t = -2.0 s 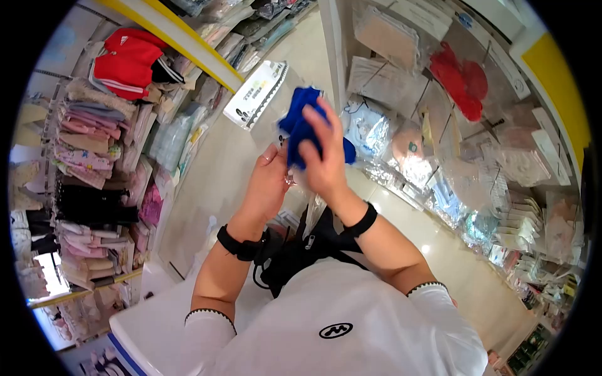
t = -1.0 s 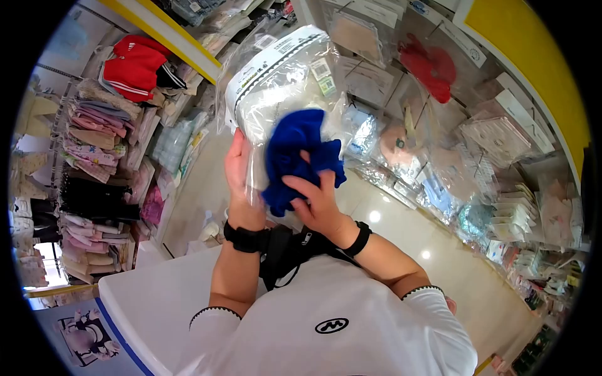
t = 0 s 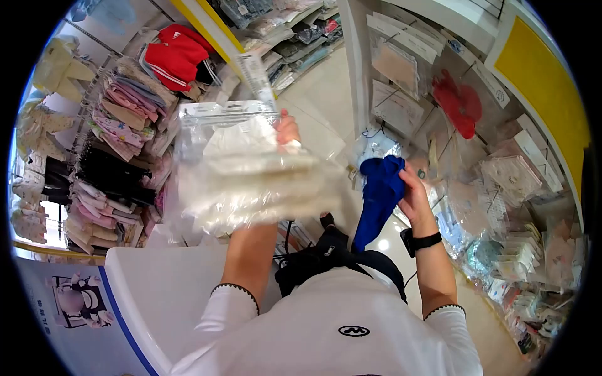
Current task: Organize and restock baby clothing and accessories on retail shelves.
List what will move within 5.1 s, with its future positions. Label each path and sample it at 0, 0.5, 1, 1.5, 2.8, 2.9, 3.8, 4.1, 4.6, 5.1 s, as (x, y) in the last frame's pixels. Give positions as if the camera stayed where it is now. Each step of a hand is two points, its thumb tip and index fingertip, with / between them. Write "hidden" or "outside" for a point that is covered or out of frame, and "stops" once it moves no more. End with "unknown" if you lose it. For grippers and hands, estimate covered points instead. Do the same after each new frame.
blue cloth: (380, 191) (322, 163) (395, 168) (410, 149) (423, 212) (430, 215) (387, 215) (392, 216) (390, 225) (377, 219)
bunch of bagged cream bibs: (252, 174) (288, 193) (304, 175) (319, 174) (327, 146) (331, 132) (358, 181) (359, 191) (355, 198) (359, 202)
left hand: (265, 119)/(275, 118) (313, 141)/(325, 144) (312, 136)/(325, 138) (325, 133)/(339, 136) (288, 109)/(291, 109) (292, 112)/(298, 113) (333, 177)/(337, 181) (332, 196)/(332, 195) (325, 198)/(331, 191) (365, 195)/(367, 189)
right hand: (401, 171)/(392, 157) (312, 205)/(299, 188) (403, 152)/(399, 145) (414, 168)/(421, 148) (437, 198)/(429, 197) (440, 201)/(434, 199) (381, 196)/(386, 190) (388, 203)/(392, 201) (385, 209)/(388, 206) (375, 206)/(379, 203)

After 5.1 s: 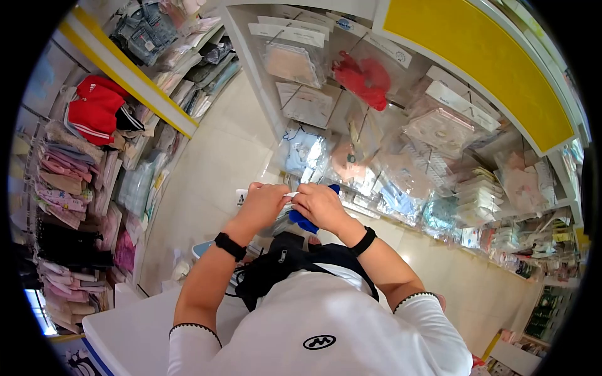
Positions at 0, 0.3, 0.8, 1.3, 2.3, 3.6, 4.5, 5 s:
blue cloth: (304, 219) (298, 210) (270, 163) (278, 136) (285, 125) (295, 127) (313, 171) (335, 171)
bunch of bagged cream bibs: (280, 209) (277, 204) (253, 159) (271, 125) (278, 118) (293, 111) (297, 116) (297, 116)
left hand: (285, 200)/(285, 193) (286, 185)/(282, 180) (267, 148)/(266, 146) (272, 120)/(271, 118) (279, 110)/(279, 109) (284, 102)/(288, 99) (284, 113)/(287, 103) (338, 172)/(349, 157)
right hand: (296, 207)/(300, 204) (292, 197)/(294, 194) (272, 147)/(276, 147) (282, 123)/(286, 119) (290, 114)/(293, 114) (302, 118)/(303, 116) (332, 161)/(335, 160) (342, 163)/(350, 160)

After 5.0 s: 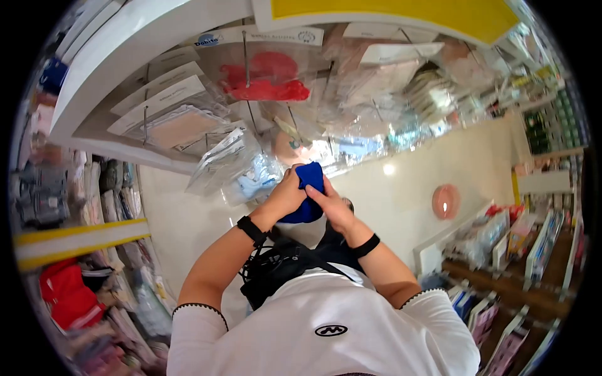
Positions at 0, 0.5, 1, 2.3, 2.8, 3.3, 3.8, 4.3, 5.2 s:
blue cloth: (308, 191) (360, 162) (321, 140) (357, 165) (305, 121) (294, 125) (315, 127) (371, 166) (417, 166)
bagged pink and yellow bibs: (290, 130) (290, 130) (290, 130) (329, 172) (314, 181) (312, 153) (315, 165) (303, 182) (398, 206)
left hand: (309, 187)/(307, 164) (345, 171)/(335, 163) (318, 205)/(315, 202) (314, 176)/(311, 175) (298, 198)/(296, 194) (307, 154)/(309, 148) (299, 181)/(297, 177) (324, 198)/(315, 192) (420, 233)/(409, 203)
right hand: (312, 185)/(312, 170) (350, 143)/(349, 146) (308, 119)/(308, 112) (350, 154)/(339, 152) (306, 99)/(300, 93) (288, 117)/(284, 107) (326, 115)/(320, 109) (374, 169)/(364, 158) (415, 154)/(404, 153)

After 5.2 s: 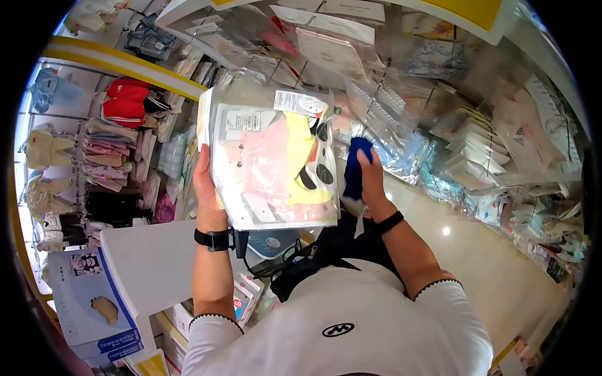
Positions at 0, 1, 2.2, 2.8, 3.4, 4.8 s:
blue cloth: (357, 169) (335, 180) (385, 188) (330, 176) (298, 144) (346, 95)
bagged pink and yellow bibs: (273, 158) (343, 245) (305, 169) (299, 172) (269, 134) (255, 126)
left hand: (207, 143)/(234, 132) (314, 240)/(326, 245) (284, 180)/(280, 172) (283, 159)/(282, 150) (254, 122)/(256, 116) (245, 125)/(245, 125)
right hand: (358, 153)/(357, 150) (345, 200)/(337, 184) (379, 164)/(379, 164) (302, 167)/(302, 160) (280, 131)/(283, 131) (334, 79)/(341, 79)

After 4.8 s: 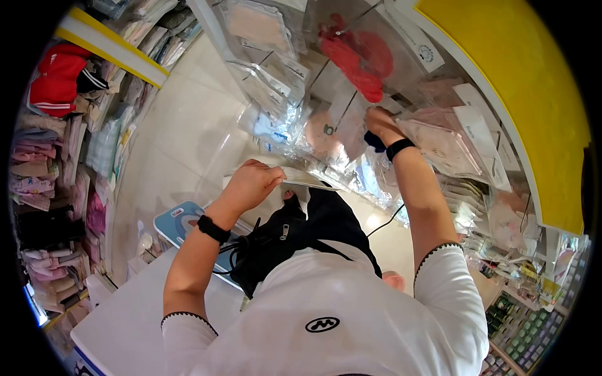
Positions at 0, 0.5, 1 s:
blue cloth: (374, 140) (373, 124) (367, 135)
right hand: (367, 117)/(371, 118) (366, 98)/(370, 89) (364, 113)/(377, 114)

